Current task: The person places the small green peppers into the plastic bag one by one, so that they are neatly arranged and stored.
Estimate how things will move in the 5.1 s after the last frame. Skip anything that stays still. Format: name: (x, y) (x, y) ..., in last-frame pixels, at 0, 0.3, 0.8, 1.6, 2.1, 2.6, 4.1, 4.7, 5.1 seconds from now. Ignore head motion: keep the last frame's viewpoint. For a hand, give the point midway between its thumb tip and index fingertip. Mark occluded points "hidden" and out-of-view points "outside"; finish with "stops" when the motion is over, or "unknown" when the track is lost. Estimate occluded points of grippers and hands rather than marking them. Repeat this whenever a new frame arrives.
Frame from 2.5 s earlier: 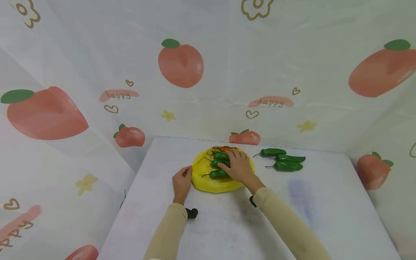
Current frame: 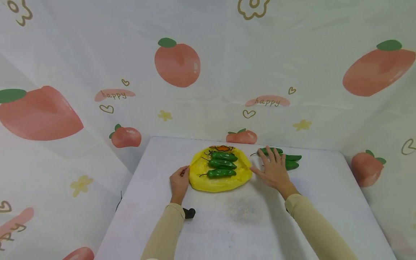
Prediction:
small green pepper: (290, 165) (290, 165) (290, 165) (283, 164) (282, 166) (280, 169) (272, 167) (264, 166) (257, 167)
right hand: (254, 160) (260, 161) (268, 163) (276, 166) (278, 167) (277, 170) (270, 167) (260, 166) (253, 167)

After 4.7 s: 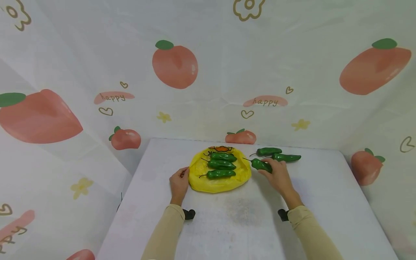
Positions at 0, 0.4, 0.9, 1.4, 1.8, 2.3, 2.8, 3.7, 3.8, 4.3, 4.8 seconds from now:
small green pepper: (263, 166) (255, 167) (247, 168) (239, 169) (231, 170) (223, 173) (220, 177) stops
right hand: (259, 166) (252, 167) (243, 169) (235, 169) (227, 169) (220, 174) (217, 179) (216, 178) (215, 178) (217, 169) (222, 163)

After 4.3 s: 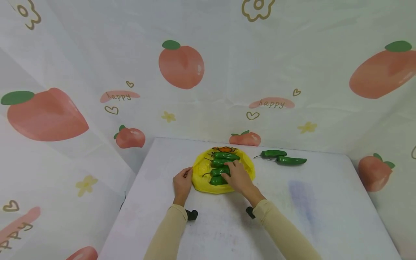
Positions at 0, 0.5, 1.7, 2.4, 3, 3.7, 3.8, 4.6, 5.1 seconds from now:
small green pepper: (291, 161) (291, 161) (291, 161) (291, 161) (289, 160) (287, 164) (286, 164) (280, 166) (272, 160)
right hand: (221, 171) (226, 164) (257, 160) (270, 160) (279, 160) (283, 163) (283, 164) (275, 165) (269, 161)

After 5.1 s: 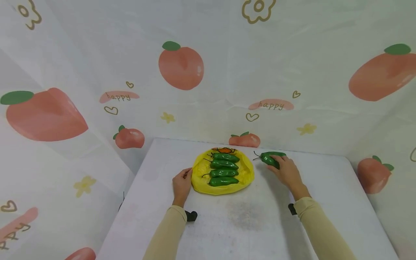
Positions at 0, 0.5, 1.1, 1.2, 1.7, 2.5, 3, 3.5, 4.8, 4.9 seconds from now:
small green pepper: (272, 161) (264, 158) (253, 156) (250, 156) (240, 156) (225, 157) stops
right hand: (268, 162) (260, 158) (251, 156) (249, 157) (238, 157) (224, 158) (220, 159) (220, 159) (236, 152) (238, 152)

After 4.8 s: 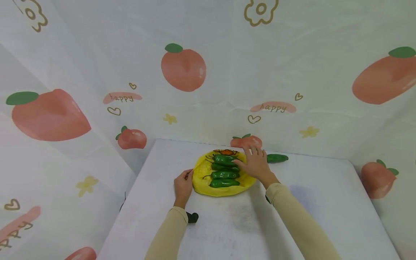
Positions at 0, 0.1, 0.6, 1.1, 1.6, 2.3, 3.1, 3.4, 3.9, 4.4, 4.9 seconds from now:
small green pepper: (276, 158) (276, 158) (276, 158) (276, 158) (276, 158) (272, 162) (270, 160) (267, 160) (261, 160) (255, 161) (248, 162)
right hand: (237, 154) (239, 154) (250, 156) (259, 157) (265, 160) (269, 163) (267, 161) (264, 160) (259, 160) (253, 160) (244, 163)

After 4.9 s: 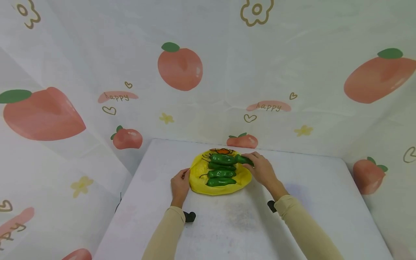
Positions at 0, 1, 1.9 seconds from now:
small green pepper: (245, 160) (228, 165) (220, 171)
right hand: (241, 161) (222, 165) (215, 172)

